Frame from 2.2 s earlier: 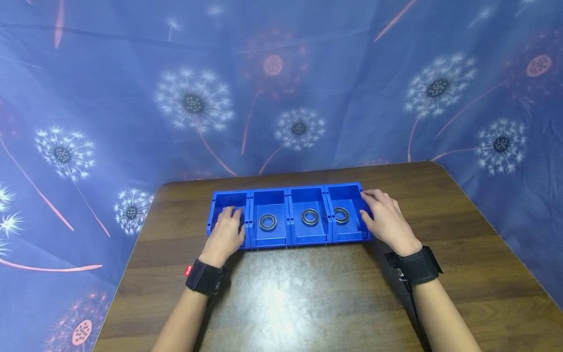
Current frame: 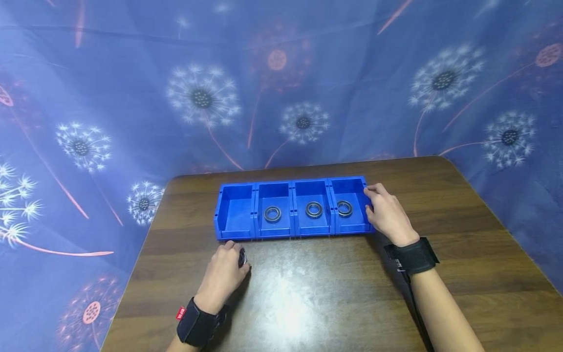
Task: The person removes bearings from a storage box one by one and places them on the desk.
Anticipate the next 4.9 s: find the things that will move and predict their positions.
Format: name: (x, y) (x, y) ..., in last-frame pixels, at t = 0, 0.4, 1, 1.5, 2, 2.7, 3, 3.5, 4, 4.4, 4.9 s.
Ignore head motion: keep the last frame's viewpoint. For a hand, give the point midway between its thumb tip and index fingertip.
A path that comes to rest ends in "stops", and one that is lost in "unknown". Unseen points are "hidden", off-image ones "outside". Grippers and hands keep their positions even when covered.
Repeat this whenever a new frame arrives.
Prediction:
left hand: (245, 258) (269, 216) (284, 210) (280, 217) (279, 213) (279, 260) (280, 263) (260, 205) stops
right hand: (370, 198) (370, 198) (369, 198) (369, 198) (369, 199) (369, 198) (369, 199) (362, 193) (325, 200) (308, 211) (308, 212)

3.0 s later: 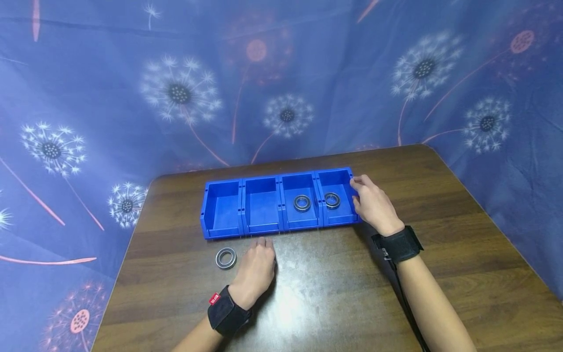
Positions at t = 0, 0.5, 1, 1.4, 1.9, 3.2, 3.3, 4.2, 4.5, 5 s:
metal ring bearing: (302, 202) (302, 202) (302, 202) (297, 204) hidden (302, 250) stops
left hand: (270, 259) (247, 201) (245, 201) stops
right hand: (356, 190) (348, 186) (312, 194) (296, 205) (296, 206) (299, 258) (299, 257) (327, 199) (326, 199) (333, 208)

